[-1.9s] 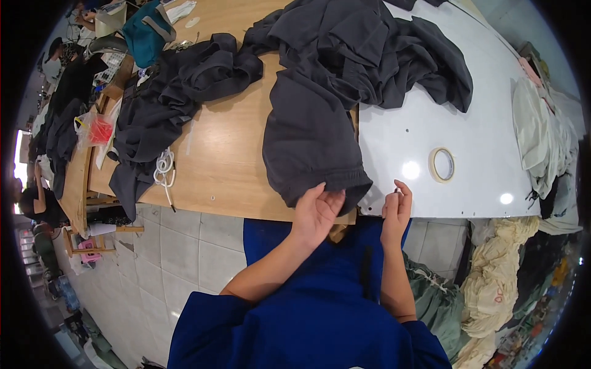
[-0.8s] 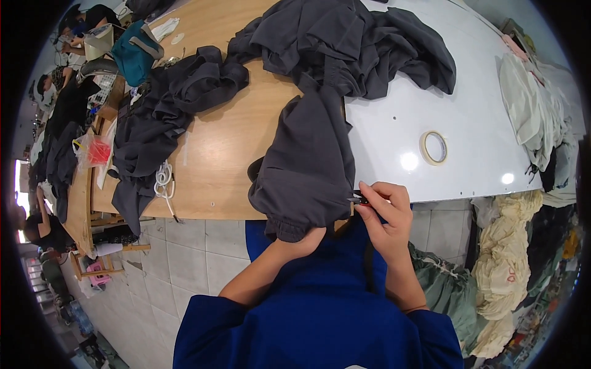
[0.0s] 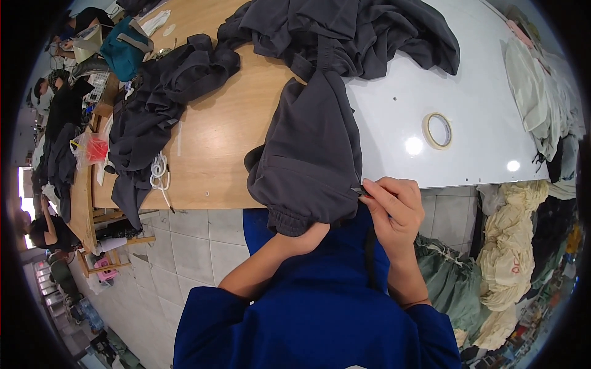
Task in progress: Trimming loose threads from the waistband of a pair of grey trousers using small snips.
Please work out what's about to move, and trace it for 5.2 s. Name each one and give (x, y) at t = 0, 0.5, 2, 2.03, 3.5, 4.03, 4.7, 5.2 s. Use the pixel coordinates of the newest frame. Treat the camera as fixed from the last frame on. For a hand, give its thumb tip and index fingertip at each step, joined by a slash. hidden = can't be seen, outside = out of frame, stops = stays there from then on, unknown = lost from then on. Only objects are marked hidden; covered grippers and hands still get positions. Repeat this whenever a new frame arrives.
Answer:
dark grey trousers with elastic waistband: (309, 155) (313, 155) (313, 156) (313, 156) (321, 153) (318, 150) (314, 151) (310, 151)
red-handled thread snips: (362, 193) (371, 199) (347, 186) (347, 187) (393, 159) (366, 180) (358, 200) (357, 202)
left hand: (327, 217)/(333, 198) (325, 223)/(333, 196) (317, 190)/(312, 172) (317, 191)/(312, 172) (303, 174)/(319, 162) (314, 187)/(319, 166) (319, 192)/(320, 164) (288, 177)/(298, 157)
right hand: (362, 199)/(366, 182) (345, 199)/(352, 173) (347, 193)/(351, 174) (347, 193)/(351, 174) (372, 153)/(371, 155) (368, 186)/(366, 166) (352, 204)/(358, 184) (334, 200)/(342, 186)

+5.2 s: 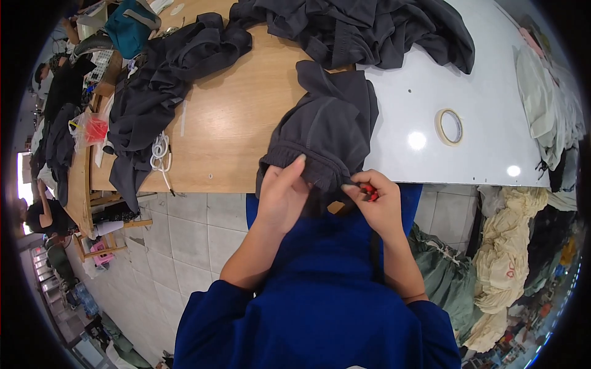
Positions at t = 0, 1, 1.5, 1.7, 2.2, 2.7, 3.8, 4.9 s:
dark grey trousers with elastic waistband: (325, 137) (310, 136) (315, 141) (310, 145) (317, 145) (264, 121) (277, 133) (304, 128)
red-handled thread snips: (369, 192) (386, 202) (357, 188) (347, 198) (368, 184) (366, 183) (330, 167) (364, 175)
left hand: (302, 162)/(313, 142) (240, 160)/(269, 128) (263, 161)/(287, 138) (273, 170)/(285, 155) (299, 192)/(294, 172) (248, 174)/(244, 157) (245, 179)/(249, 165) (304, 170)/(316, 153)
right hand: (346, 189)/(355, 175) (369, 215)/(367, 191) (347, 196)/(352, 161) (340, 207)/(340, 178) (357, 189)/(361, 164) (354, 186)/(357, 163) (321, 171)/(316, 150) (362, 181)/(369, 169)

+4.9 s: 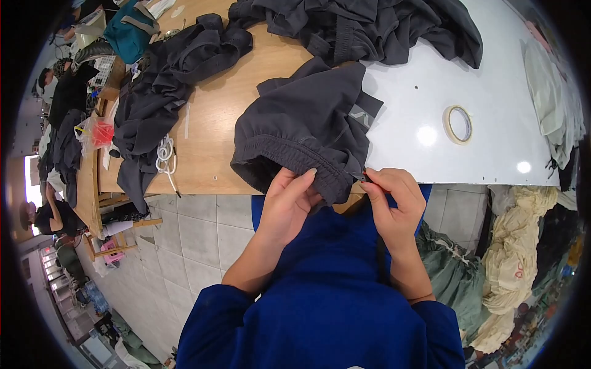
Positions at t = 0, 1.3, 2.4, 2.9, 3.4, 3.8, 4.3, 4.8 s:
dark grey trousers with elastic waistband: (305, 129) (310, 142) (309, 144) (310, 145) (316, 149) (315, 149) (346, 151) (298, 131)
red-handled thread snips: (368, 177) (366, 182) (362, 195) (360, 194) (365, 192) (379, 187) (443, 177) (429, 171)
left hand: (306, 172)/(318, 154) (312, 181)/(325, 170) (312, 188)/(316, 170) (316, 190)/(320, 170) (315, 197)/(326, 172) (319, 195)/(330, 174) (306, 186)/(317, 164) (240, 151)/(279, 117)
right hand: (366, 183)/(372, 171) (357, 185)/(359, 168) (359, 198)/(362, 181) (358, 197)/(361, 182) (360, 195)/(368, 181) (363, 197)/(376, 171) (428, 163)/(425, 155) (432, 170)/(436, 150)

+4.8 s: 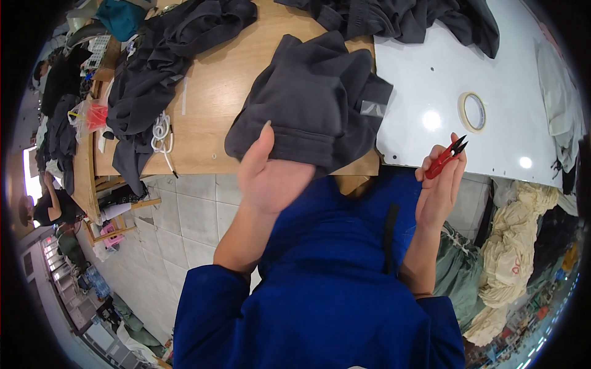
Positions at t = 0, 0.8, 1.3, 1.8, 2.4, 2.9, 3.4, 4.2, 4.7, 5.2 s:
dark grey trousers with elastic waistband: (309, 106) (317, 113) (321, 116) stops
red-handled thread snips: (444, 158) (375, 179) (375, 187) (378, 193) (375, 193) (375, 212) (380, 191) (374, 185) (373, 193) (373, 192)
right hand: (447, 157)/(452, 136) (369, 182)/(374, 162) (372, 192)/(375, 169) (374, 199)/(374, 175) (376, 200)/(375, 177) (378, 218)/(372, 195) (382, 196)/(383, 176) (378, 194)/(379, 174) stops

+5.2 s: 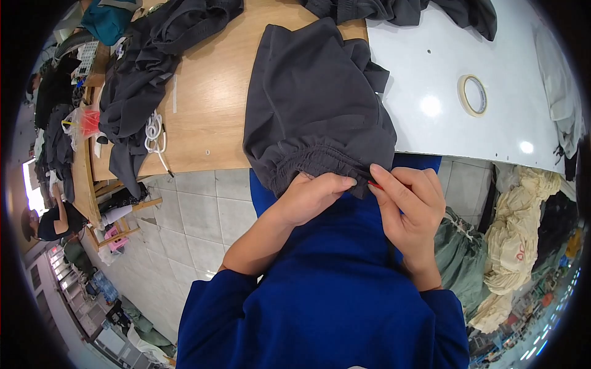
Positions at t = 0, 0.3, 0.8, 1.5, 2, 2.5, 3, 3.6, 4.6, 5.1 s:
red-handled thread snips: (372, 182) (371, 180) (400, 189) (367, 198) (402, 249) (395, 169) (392, 169) (393, 171) (389, 177) (388, 178)
left hand: (348, 177)/(356, 169) (349, 180)/(362, 161) (296, 142)/(359, 140) (297, 132)/(370, 139) (328, 134)/(362, 127) (343, 149)/(363, 158) (354, 169)/(352, 196) (353, 168)/(352, 195) (335, 163)/(358, 157) (342, 161)/(363, 176)
right hand: (378, 187)/(375, 168) (382, 187)/(375, 171) (362, 206)/(385, 156) (354, 182)/(361, 165) (362, 244)/(382, 210) (388, 175)/(398, 148) (385, 178)/(393, 152) (385, 178)/(395, 154) (381, 184)/(391, 161) (380, 186)/(388, 162)

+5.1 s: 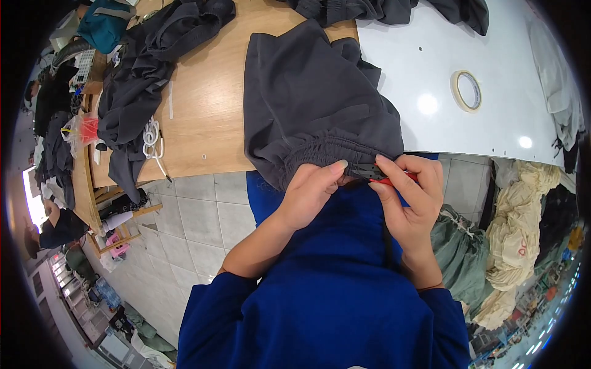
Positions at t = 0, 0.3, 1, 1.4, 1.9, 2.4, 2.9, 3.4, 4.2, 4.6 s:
red-handled thread snips: (380, 176) (379, 173) (379, 174) (378, 174) (388, 176) (388, 174) (387, 176) (394, 176) (375, 214) (398, 175)
left hand: (334, 161)/(356, 176) (334, 159)/(358, 176) (335, 156)/(364, 159) (335, 158)/(358, 171) (329, 155)/(361, 158) (330, 156)/(362, 157) (329, 156)/(362, 158) (329, 153)/(365, 154) (323, 144)/(364, 146) (327, 141)/(362, 141)

